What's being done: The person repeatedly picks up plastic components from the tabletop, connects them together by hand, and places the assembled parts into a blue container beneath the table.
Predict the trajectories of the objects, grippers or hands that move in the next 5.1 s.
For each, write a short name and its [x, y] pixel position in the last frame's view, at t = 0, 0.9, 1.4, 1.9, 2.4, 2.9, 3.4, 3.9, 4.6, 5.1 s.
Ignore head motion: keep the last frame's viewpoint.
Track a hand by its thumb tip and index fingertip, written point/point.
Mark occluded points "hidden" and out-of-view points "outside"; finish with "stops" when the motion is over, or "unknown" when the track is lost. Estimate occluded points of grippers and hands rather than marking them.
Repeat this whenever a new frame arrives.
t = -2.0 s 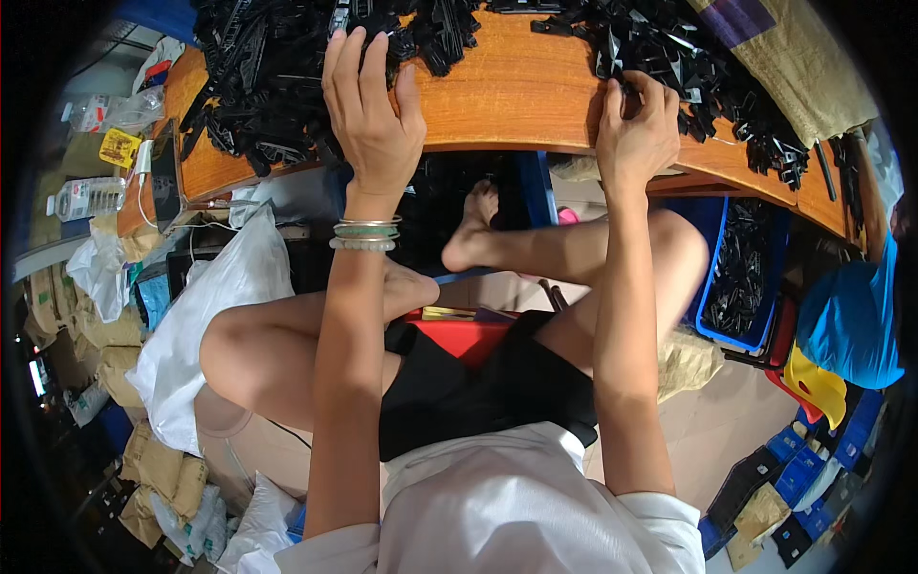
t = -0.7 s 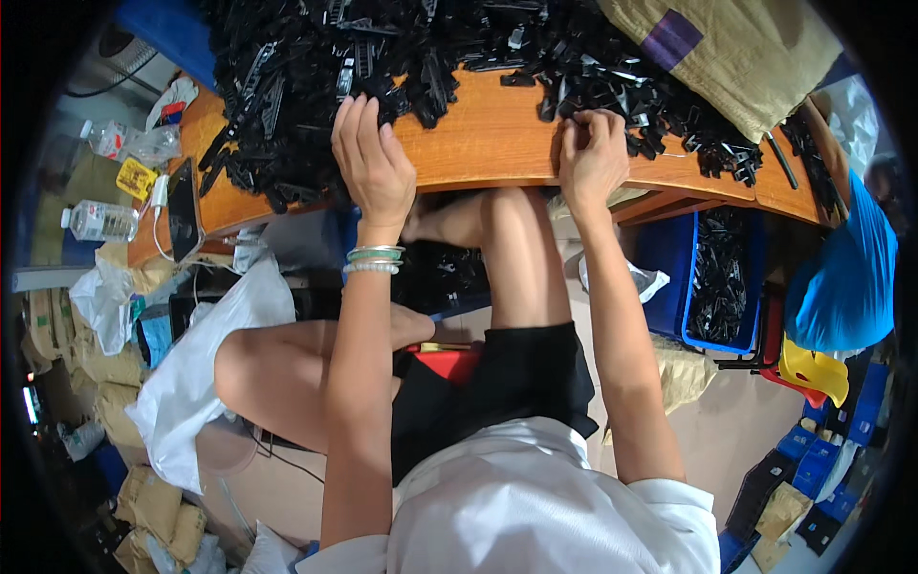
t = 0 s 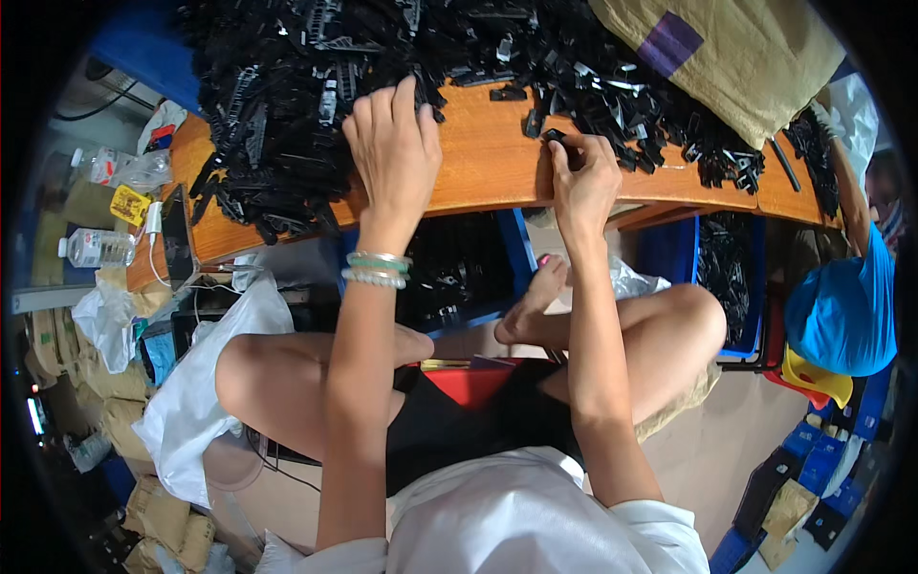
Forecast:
long black plastic strap piece: hidden [516, 147] [518, 134] [495, 184] [482, 181] hidden hidden hidden hidden hidden
small black plastic buckle: [561, 142] [563, 157] [562, 146] [537, 192] [516, 191] hidden hidden hidden hidden hidden
long black plastic strap piece: hidden [404, 118] [404, 118] [404, 118] [404, 118] [410, 128] [460, 160] [463, 163] hidden hidden
small black plastic buckle: [535, 119] [535, 119] [535, 119] [535, 119] [535, 119] [535, 119] [518, 146] [514, 183] hidden hidden
long black plastic strap piece: hidden hidden hidden [429, 102] [429, 102] [429, 102] [429, 102] [429, 102] [437, 104] [456, 160]
small black plastic buckle: [508, 93] [508, 93] [508, 93] [508, 93] [508, 93] [508, 93] [508, 93] [508, 93] [508, 93] [540, 119]
left hand: [412, 116]/[416, 86] [503, 138]/[507, 130] [498, 129]/[492, 115] [476, 189]/[478, 167] [481, 193]/[489, 172] [409, 165]/[424, 132] [450, 175]/[446, 143] [451, 178]/[452, 157] [435, 110]/[444, 85] [453, 165]/[434, 151]
right hand: [558, 145]/[570, 137] [567, 171]/[576, 154] [564, 162]/[576, 147] [546, 214]/[548, 187] [523, 212]/[526, 184] [558, 150]/[551, 121] [509, 158]/[518, 137] [517, 206]/[524, 183] [505, 243]/[503, 221] [543, 128]/[542, 116]

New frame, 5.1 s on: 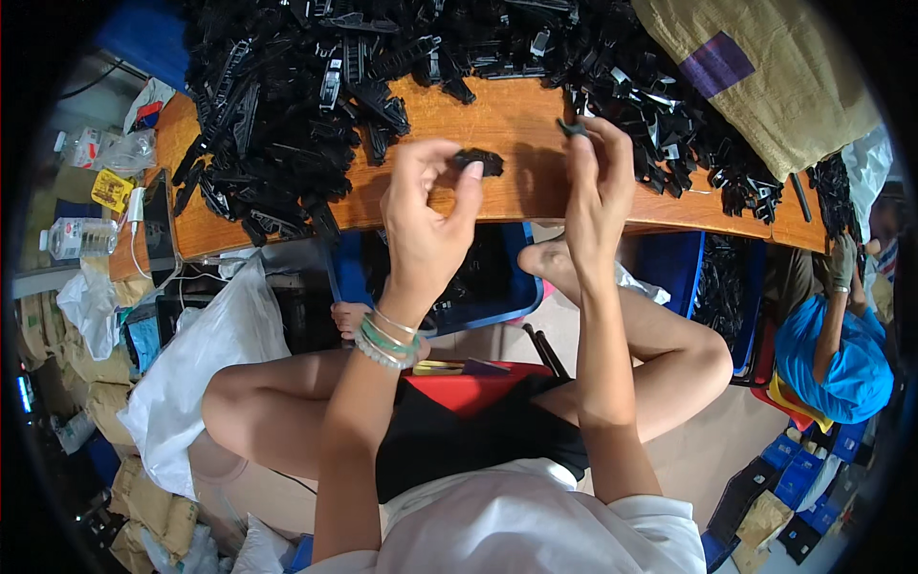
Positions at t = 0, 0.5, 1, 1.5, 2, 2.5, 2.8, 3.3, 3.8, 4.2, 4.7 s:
long black plastic strap piece: [475, 161] [490, 192] [481, 268] hidden hidden hidden hidden hidden hidden hidden hidden
small black plastic buckle: [574, 129] [532, 190] hidden hidden hidden hidden hidden hidden hidden hidden hidden
long black plastic strap piece: hidden hidden hidden hidden [486, 162] [495, 174] [494, 177] [492, 182] hidden hidden hidden
small black plastic buckle: hidden hidden hidden hidden hidden [617, 192] [634, 199] [531, 188] hidden hidden hidden
long black plastic strap piece: hidden hidden hidden hidden [379, 127] [379, 127] [379, 127] [379, 127] [377, 113] [459, 139] [460, 172]
small black plastic buckle: hidden hidden hidden hidden [552, 125] [552, 125] [552, 125] [552, 125] [552, 125] [544, 118] [493, 174]
left hand: [475, 171]/[456, 153] [480, 197]/[477, 173] [469, 192]/[462, 164] [369, 102]/[378, 86] [469, 189]/[472, 168] [469, 177]/[470, 153] [468, 177]/[467, 156] [468, 186]/[473, 165] [386, 164]/[394, 129] [440, 150]/[443, 135] [448, 183]/[442, 155]
right hand: [577, 141]/[576, 126] [536, 209]/[542, 184] [515, 275]/[511, 243] [621, 142]/[643, 108] [663, 175]/[666, 142] [626, 209]/[633, 197] [643, 208]/[633, 188] [533, 209]/[540, 180] [510, 272]/[501, 246] [546, 125]/[551, 103] [501, 192]/[506, 166]

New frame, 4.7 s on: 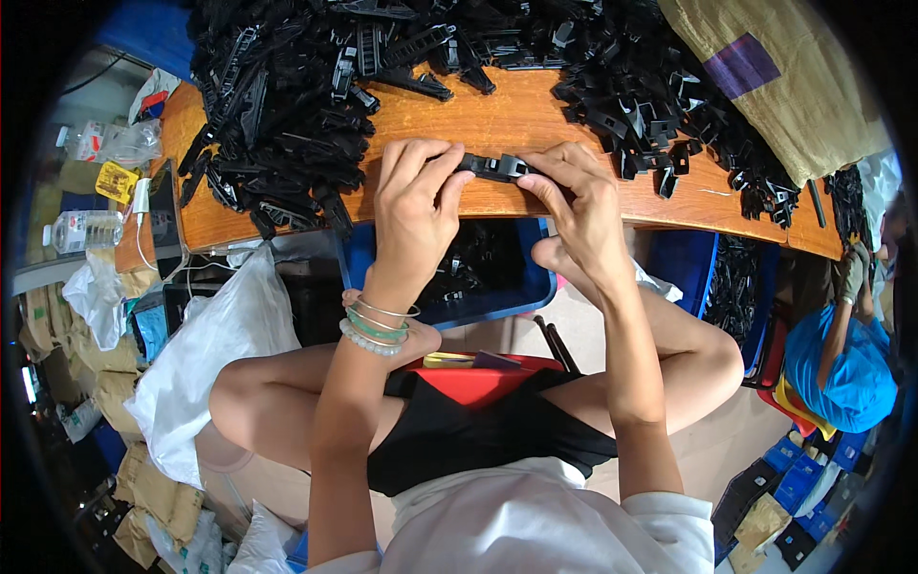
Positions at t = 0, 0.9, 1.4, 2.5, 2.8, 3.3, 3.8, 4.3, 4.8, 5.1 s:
long black plastic strap piece: hidden [473, 151] [493, 172] hidden hidden hidden hidden hidden hidden hidden
small black plastic buckle: hidden [579, 130] [562, 139] hidden hidden hidden hidden hidden hidden hidden
long black plastic strap piece: hidden hidden [441, 108] [453, 129] [479, 162] [472, 176] [479, 185] hidden hidden hidden
small black plastic buckle: hidden hidden hidden [528, 107] [549, 111] [527, 165] [519, 183] hidden hidden hidden
long black plastic strap piece: hidden hidden hidden hidden hidden [462, 86] [462, 86] [467, 86] [504, 117] [500, 156]
small black plastic buckle: hidden hidden hidden hidden hidden hidden hidden hidden [586, 139] [543, 159]
left hand: [465, 176]/[458, 147] [493, 185]/[485, 161] [477, 172]/[476, 147] [456, 146]/[456, 122] [487, 159]/[479, 137] [465, 188]/[462, 164] [472, 195]/[471, 172] [466, 113]/[467, 84] [497, 132]/[507, 111] [498, 168]/[494, 139]
right hand: [519, 186]/[524, 159] [596, 144]/[595, 113] [550, 142]/[565, 115] [525, 240]/[520, 221] [553, 119]/[554, 102] [530, 171]/[523, 145] [525, 199]/[515, 172] [540, 137]/[530, 118] [589, 147]/[585, 123] [553, 175]/[555, 145]

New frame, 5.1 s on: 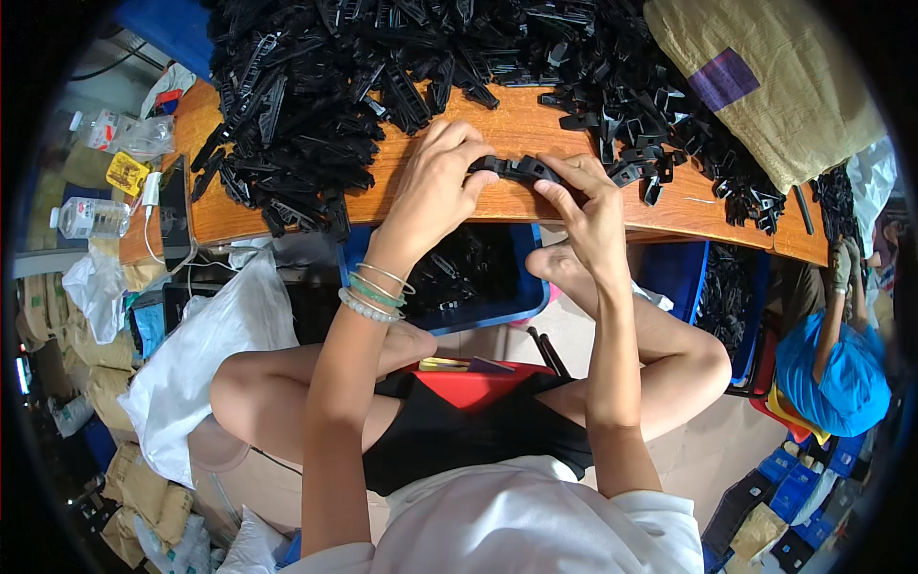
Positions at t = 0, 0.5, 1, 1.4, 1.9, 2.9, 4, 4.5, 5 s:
long black plastic strap piece: [496, 166] [505, 180] [486, 258] hidden hidden hidden hidden hidden hidden
small black plastic buckle: [536, 171] [541, 178] [517, 248] hidden hidden hidden hidden hidden hidden
long black plastic strap piece: hidden hidden hidden hidden [536, 167] [510, 227] hidden hidden hidden
small black plastic buckle: hidden hidden [653, 190] [665, 209] [590, 174] [538, 218] hidden hidden hidden
long black plastic strap piece: hidden hidden hidden [434, 105] [434, 105] [434, 105] [489, 163] [478, 190] hidden
small black plastic buckle: hidden hidden hidden hidden hidden [624, 176] [524, 168] [515, 194] hidden
long black plastic strap piece: hidden hidden hidden [455, 91] [455, 91] [455, 91] [455, 91] [455, 91] [476, 103]
left hand: [494, 179]/[491, 152] [493, 189]/[498, 166] [495, 145]/[497, 121] [512, 142]/[532, 129] [522, 171]/[525, 146] [499, 193]/[498, 172] [463, 168]/[461, 146] [481, 182]/[474, 149] [491, 155]/[503, 131]
right hand: [545, 186]/[548, 158] [547, 193]/[544, 168] [518, 257]/[514, 224] [646, 198]/[659, 196] [603, 199]/[599, 178] [540, 237]/[539, 210] [546, 187]/[550, 167] [521, 217]/[517, 192] [593, 181]/[602, 161]

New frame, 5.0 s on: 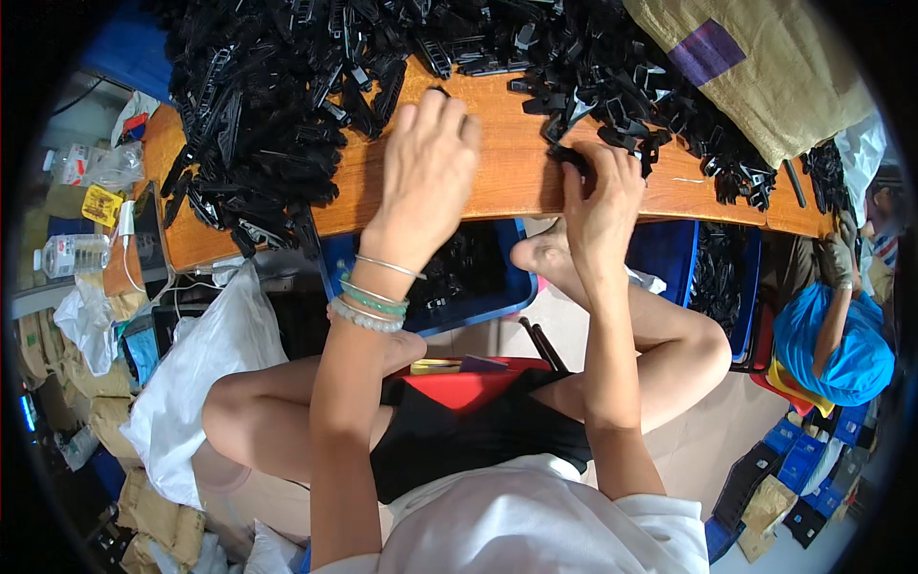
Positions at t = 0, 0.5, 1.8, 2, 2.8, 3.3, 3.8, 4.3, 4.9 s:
long black plastic strap piece: [438, 96] [451, 167] [443, 177] [439, 184] hidden hidden hidden hidden hidden
small black plastic buckle: [572, 159] [505, 149] [472, 172] [475, 173] hidden hidden hidden hidden hidden
long black plastic strap piece: [387, 90] [387, 90] [387, 90] [387, 90] [476, 169] [465, 185] [465, 181] [462, 219] [459, 265]
small black plastic buckle: hidden hidden hidden hidden [563, 151] [510, 188] [508, 179] [524, 182] [493, 251]
left hand: [460, 148]/[471, 122] [461, 186]/[442, 152] [454, 192]/[450, 168] [459, 195]/[450, 169] [454, 186]/[458, 171] [452, 193]/[447, 171] [450, 192]/[448, 170] unknown
right hand: [571, 167]/[580, 145] [530, 145]/[510, 137] [491, 180]/[481, 162] [494, 188]/[486, 168] [577, 142]/[554, 133] [517, 183]/[508, 161] [522, 195]/[521, 173] [535, 198]/[532, 172] [502, 254]/[492, 227]

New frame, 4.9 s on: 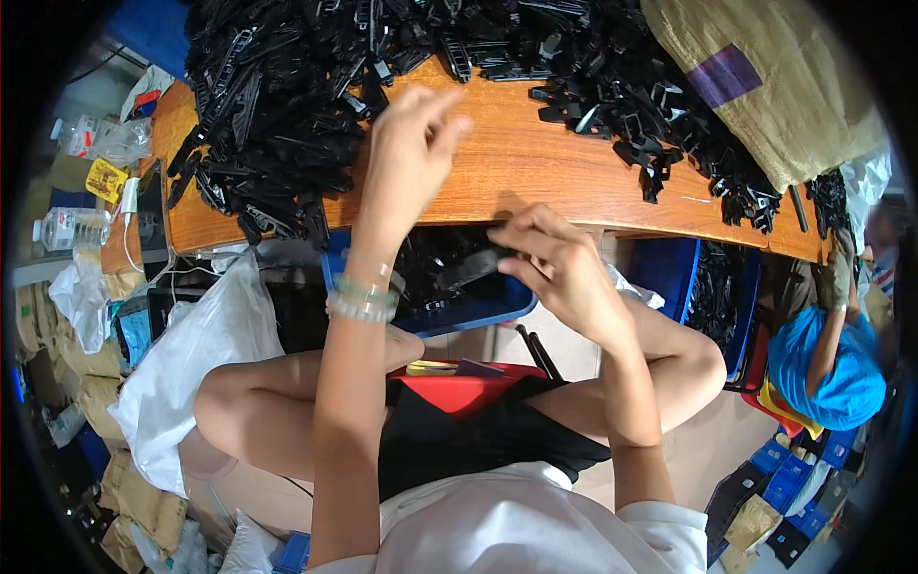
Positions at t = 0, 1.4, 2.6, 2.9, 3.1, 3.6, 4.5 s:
long black plastic strap piece: [455, 57] [496, 188] hidden hidden hidden hidden hidden
long black plastic strap piece: hidden hidden hidden [512, 84] [479, 145] [475, 178] hidden
small black plastic buckle: hidden [496, 131] [496, 131] [508, 147] [535, 161] [525, 178] hidden
long black plastic strap piece: hidden hidden hidden hidden [500, 62] [500, 62] [486, 99]
left hand: [470, 138]/[465, 109] [476, 196]/[475, 173] [489, 102]/[483, 83] [503, 94]/[496, 76] [463, 159]/[460, 135] [464, 187]/[467, 165] [483, 115]/[478, 96]
right hand: [510, 260]/[501, 233] [553, 185]/[563, 167] [496, 193]/[509, 171] [499, 153]/[508, 128] [531, 174]/[523, 139] [526, 192]/[522, 162] [532, 151]/[527, 125]

